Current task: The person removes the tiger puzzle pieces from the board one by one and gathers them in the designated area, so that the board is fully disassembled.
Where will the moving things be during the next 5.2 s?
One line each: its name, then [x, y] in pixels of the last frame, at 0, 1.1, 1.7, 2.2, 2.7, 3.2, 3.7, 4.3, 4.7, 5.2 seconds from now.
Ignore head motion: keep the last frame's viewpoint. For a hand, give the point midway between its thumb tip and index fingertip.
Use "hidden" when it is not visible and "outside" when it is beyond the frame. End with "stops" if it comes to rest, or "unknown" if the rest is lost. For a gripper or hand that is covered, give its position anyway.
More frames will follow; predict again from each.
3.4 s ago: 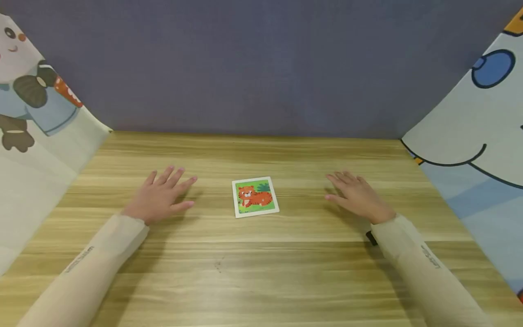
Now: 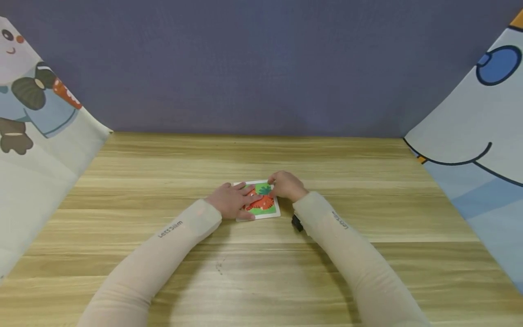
green leaf corner puzzle piece: [264, 189] [263, 189] [264, 189] [262, 189] [270, 187] [281, 184] [292, 184] [306, 182] [312, 183] [314, 186]
right hand: [271, 190] [271, 186] [269, 185] [267, 186] [273, 183] [287, 180] [300, 179] [313, 178] [320, 179] [322, 182]

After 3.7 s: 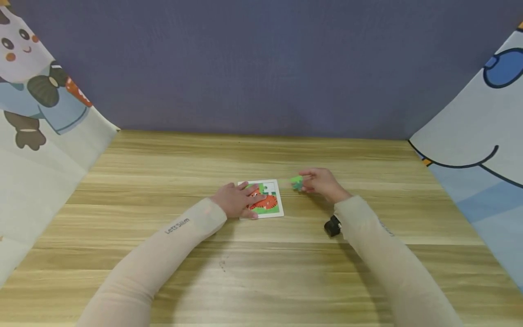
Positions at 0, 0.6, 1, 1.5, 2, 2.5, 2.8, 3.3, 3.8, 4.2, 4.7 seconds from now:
green leaf corner puzzle piece: [297, 183] [310, 182] [316, 184] [318, 186] [319, 187] [320, 188] [320, 190] hidden hidden hidden [320, 188]
right hand: [304, 179] [317, 178] [324, 180] [326, 183] [326, 183] [327, 185] [327, 184] [311, 183] [297, 185] [285, 190] [277, 194]

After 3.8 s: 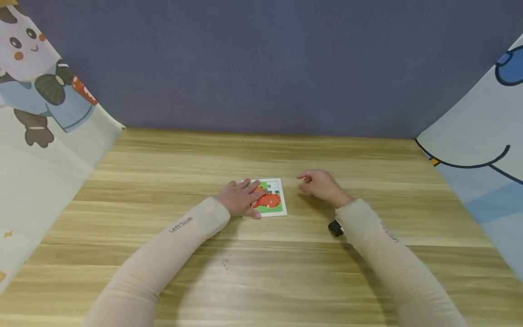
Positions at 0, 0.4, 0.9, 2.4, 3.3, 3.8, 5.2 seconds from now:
orange tiger back puzzle piece: [275, 197] [275, 197] [275, 197] [273, 197] [274, 196] [281, 199] [315, 199]
right hand: [300, 184] [288, 189] [280, 193] [280, 193] [280, 194] [289, 197] [323, 196]

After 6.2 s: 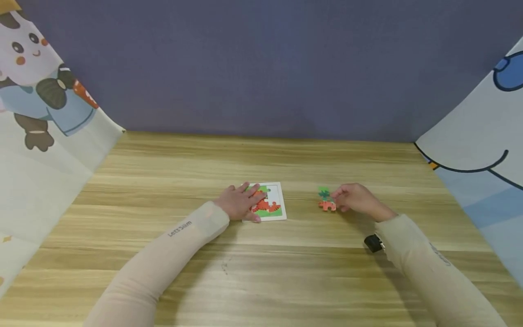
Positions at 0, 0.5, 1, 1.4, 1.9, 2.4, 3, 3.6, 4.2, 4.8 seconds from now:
right hand: [337, 201] [338, 206] [338, 206] [337, 207] [339, 206] [336, 201] [320, 201] [300, 208] [288, 207] [283, 209]

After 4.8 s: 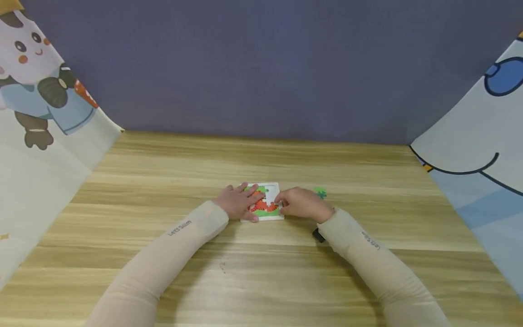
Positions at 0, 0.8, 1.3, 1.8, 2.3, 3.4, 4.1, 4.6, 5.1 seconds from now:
orange and green corner puzzle piece: [274, 210] [273, 209] [273, 209] [274, 209] [274, 208] [273, 208] [290, 208] [301, 205] [312, 209]
right hand: [279, 209] [280, 210] [279, 210] [276, 207] [276, 205] [276, 205] [291, 206] [304, 200] [313, 206]

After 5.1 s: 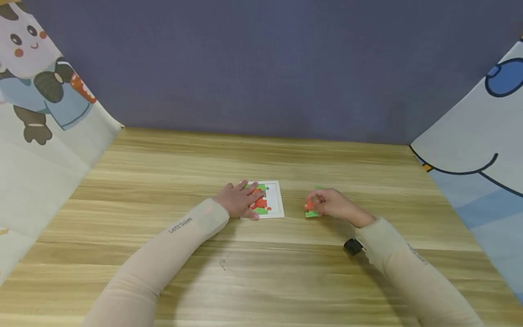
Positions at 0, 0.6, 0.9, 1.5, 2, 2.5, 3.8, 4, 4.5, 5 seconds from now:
orange and green corner puzzle piece: [311, 208] [323, 208] [327, 210] [331, 208] [333, 209] [332, 209] hidden hidden hidden hidden
right hand: [313, 205] [324, 204] [330, 206] [335, 204] [336, 204] [334, 202] [284, 182] [279, 181] [274, 180] [273, 182]

